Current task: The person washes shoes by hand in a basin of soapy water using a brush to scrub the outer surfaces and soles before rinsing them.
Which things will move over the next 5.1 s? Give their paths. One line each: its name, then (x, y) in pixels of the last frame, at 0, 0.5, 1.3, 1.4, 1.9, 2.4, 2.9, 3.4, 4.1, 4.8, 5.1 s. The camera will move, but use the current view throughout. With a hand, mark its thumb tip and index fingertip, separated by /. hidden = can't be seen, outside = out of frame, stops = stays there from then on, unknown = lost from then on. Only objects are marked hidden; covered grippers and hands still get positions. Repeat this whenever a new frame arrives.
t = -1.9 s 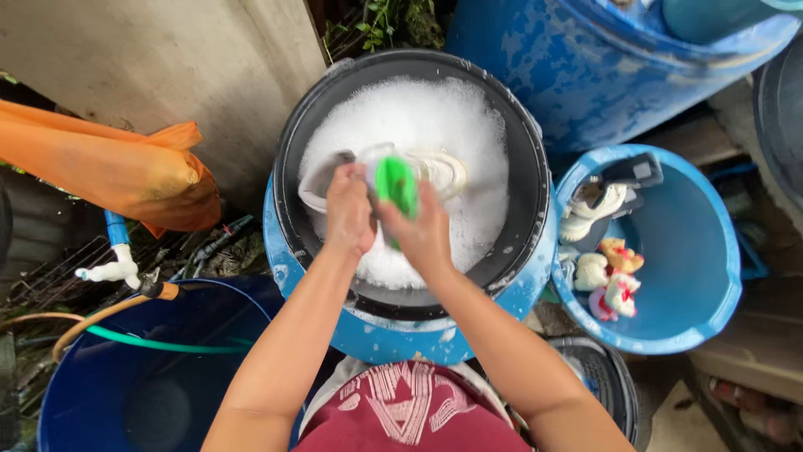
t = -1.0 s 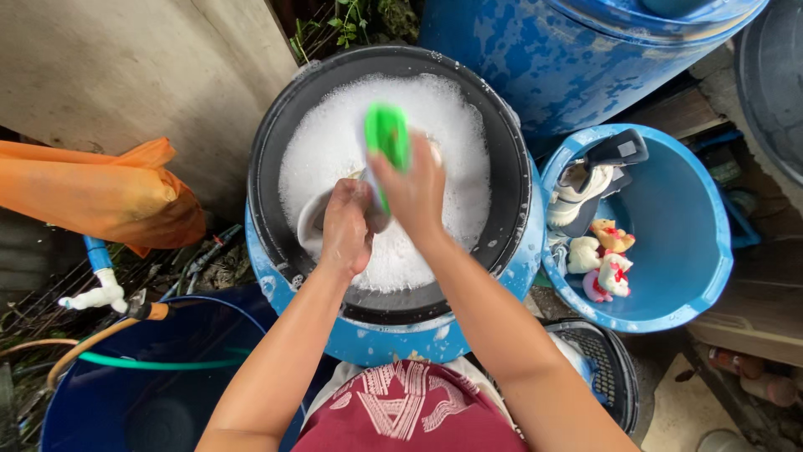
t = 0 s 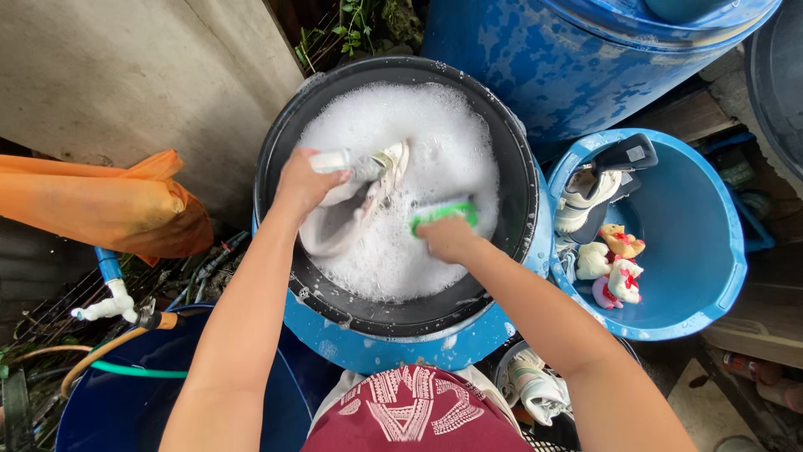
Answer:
white sneaker: (354, 198) (352, 216) (390, 249) (391, 227) (423, 220) (441, 247) (406, 223) (371, 242) (344, 288) (351, 259) (328, 266)
green scrub brush: (444, 217) (399, 162) (392, 181) (412, 162) (445, 252) (497, 219) (472, 177) (416, 235) (390, 282) (268, 321) (325, 295)
left hand: (341, 172)/(319, 154) (324, 196)/(333, 199) (393, 245)/(392, 221) (405, 277)/(402, 249) (398, 241)/(382, 234) (431, 251)/(409, 243) (405, 237)/(394, 210) (340, 238)/(358, 200) (330, 315)/(317, 276) (307, 319)/(307, 294) (308, 320)/(302, 286)
right hand: (436, 237)/(428, 228) (379, 190)/(384, 175) (388, 216)/(386, 188) (399, 199)/(403, 178) (446, 283)/(427, 272) (457, 244)/(477, 224) (460, 208)/(460, 198) (398, 250)/(415, 205) (370, 288)/(392, 281) (291, 331)/(301, 312) (321, 309)/(328, 293)

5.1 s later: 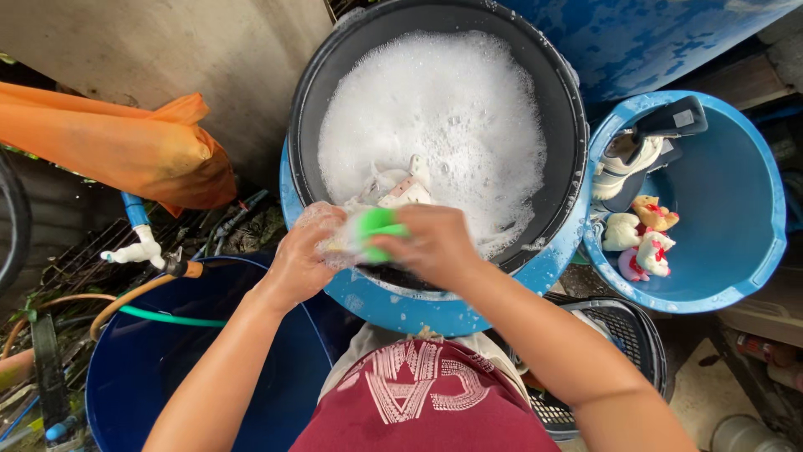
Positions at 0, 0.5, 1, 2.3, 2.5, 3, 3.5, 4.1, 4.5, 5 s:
white sneaker: (376, 207) (403, 204) (374, 243) (387, 227) (388, 241) (395, 247) (397, 237) (418, 230) (447, 223) (500, 187)
green scrub brush: (376, 234) (308, 264) (389, 225) (461, 143) (408, 207) (379, 231) (433, 181) (480, 142) (532, 216) (524, 231)
left hand: (354, 260)/(350, 226) (353, 271)/(355, 242) (356, 276)/(350, 242) (341, 270)/(352, 255) (339, 268)/(358, 263) (345, 270)/(362, 267) (350, 270)/(370, 266) (368, 267)/(391, 264) (472, 261)/(460, 202) (502, 244)/(479, 183)
right hand: (373, 248)/(379, 233) (340, 274)/(356, 255) (382, 223)/(396, 214) (437, 158)/(461, 137) (394, 233)/(406, 191) (382, 238)/(398, 188) (416, 198)/(430, 162) (450, 171)/(471, 114) (512, 259)/(508, 206) (520, 202)/(526, 171)

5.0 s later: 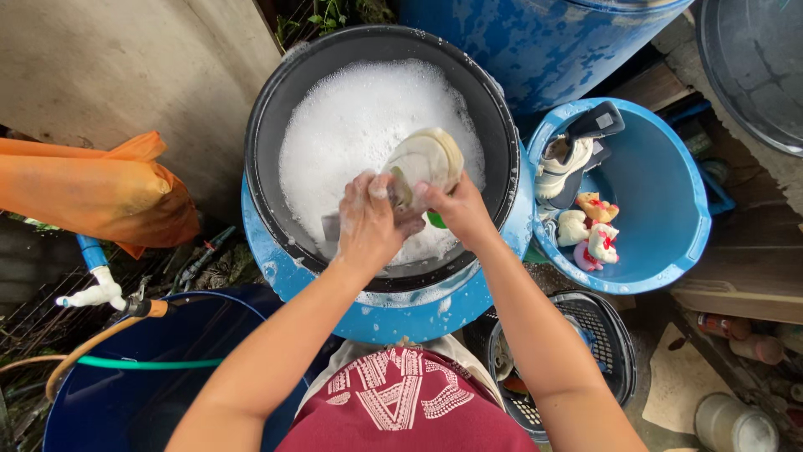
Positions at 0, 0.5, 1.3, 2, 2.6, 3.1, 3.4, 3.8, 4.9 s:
white sneaker: (408, 178) (411, 187) (477, 270) (406, 293) (405, 291) (412, 271) (397, 305) stops
green scrub brush: (437, 216) (450, 224) (505, 324) (474, 304) (453, 267) (391, 294) (410, 290) (455, 268) (439, 310)
left hand: (418, 230)/(387, 176) (401, 219)/(375, 201) (449, 320)/(449, 258) (371, 300)/(360, 296) (377, 288)/(379, 269) (369, 283)/(379, 272) (384, 302)/(382, 291) (375, 310)/(369, 299) (367, 304)/(358, 294)
right hand: (425, 189)/(432, 163) (459, 190)/(465, 170) (544, 296)/(548, 266) (460, 287)/(480, 260) (430, 295)/(448, 279) (404, 303)/(417, 278) (413, 295)/(433, 275) (438, 288)/(461, 267) (436, 293)/(453, 284)

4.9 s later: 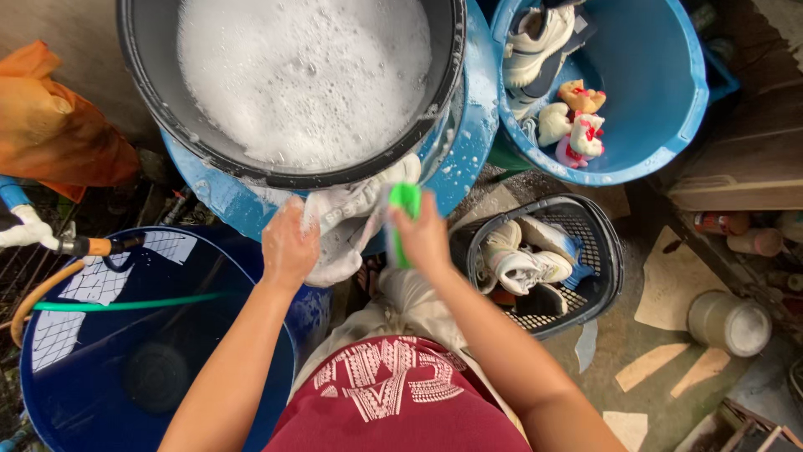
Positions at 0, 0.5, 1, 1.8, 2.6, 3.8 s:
green scrub brush: (401, 220) (396, 238) (431, 193) (426, 193) (423, 202) (392, 226)
right hand: (396, 202)/(416, 191) (399, 212)/(414, 203) (428, 180)/(441, 175) (431, 171)/(442, 166) (433, 175)/(444, 172) (406, 177)/(421, 179)

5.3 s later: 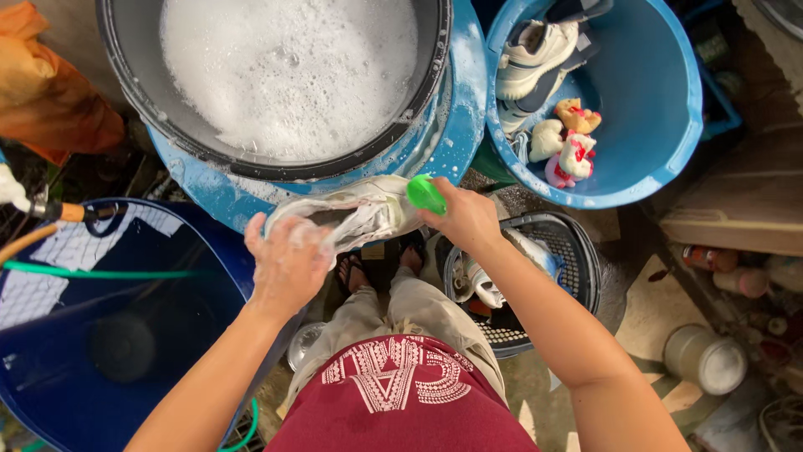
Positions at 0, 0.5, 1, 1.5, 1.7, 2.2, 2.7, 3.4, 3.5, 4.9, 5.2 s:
white sneaker: (351, 216) (337, 239) (332, 237) (323, 244) (328, 248) (342, 257) (339, 258) (356, 254) (367, 269) (395, 243) (387, 240)
green scrub brush: (427, 196) (365, 218) (387, 215) (363, 211) (375, 206) (393, 222) (351, 231) (399, 224) (316, 222) (376, 246) (423, 226)
left hand: (329, 249)/(324, 235) (326, 267)/(316, 265) (311, 274)/(307, 273) (310, 291)/(304, 289) (313, 296)/(309, 296) (306, 272)/(289, 239) (327, 264)/(297, 232) (319, 270)/(304, 232) (322, 266)/(305, 237) (334, 252)/(327, 217) (344, 250)/(333, 214)
right hand: (421, 214)/(434, 183) (373, 237)/(380, 207) (387, 239)/(381, 206) (360, 235)/(366, 200) (364, 231)/(374, 195) (386, 245)/(390, 209) (354, 254)/(354, 217) (380, 250)/(388, 210) (330, 247)/(336, 207) (381, 261)/(391, 226) (411, 242)/(428, 212)

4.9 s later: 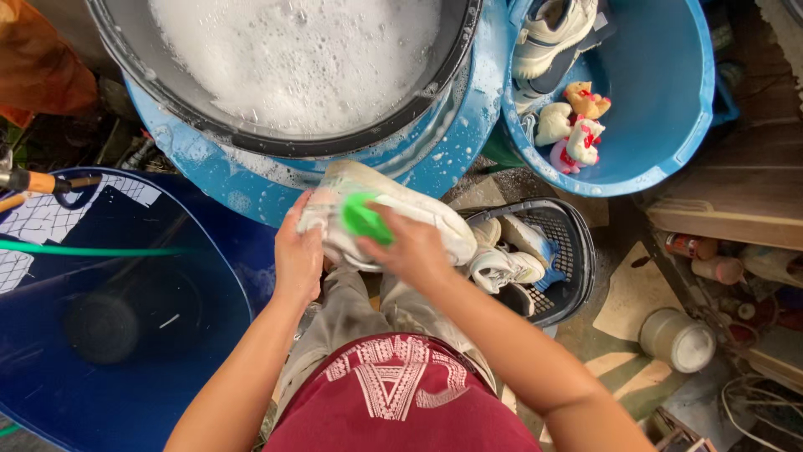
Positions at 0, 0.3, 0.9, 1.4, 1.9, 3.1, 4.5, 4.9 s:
white sneaker: (386, 216) (379, 212) (390, 216) (355, 187) (347, 188) (329, 206) (383, 223) (319, 232)
green scrub brush: (366, 218) (417, 199) (469, 198) (424, 207) (454, 182) (378, 225) (418, 184) (407, 199)
left hand: (323, 224)/(315, 186) (333, 221)/(322, 183) (349, 239)/(351, 188) (415, 224)/(429, 175) (415, 219)/(411, 191) (322, 237)/(333, 213) (347, 284)/(349, 269) (311, 295)/(300, 273)
right hand: (372, 234)/(383, 198) (403, 215)/(422, 185) (467, 204)/(480, 179) (434, 201)/(421, 172) (445, 186)/(459, 161) (366, 259)/(395, 227) (414, 220)/(404, 207) (385, 238)/(391, 213)

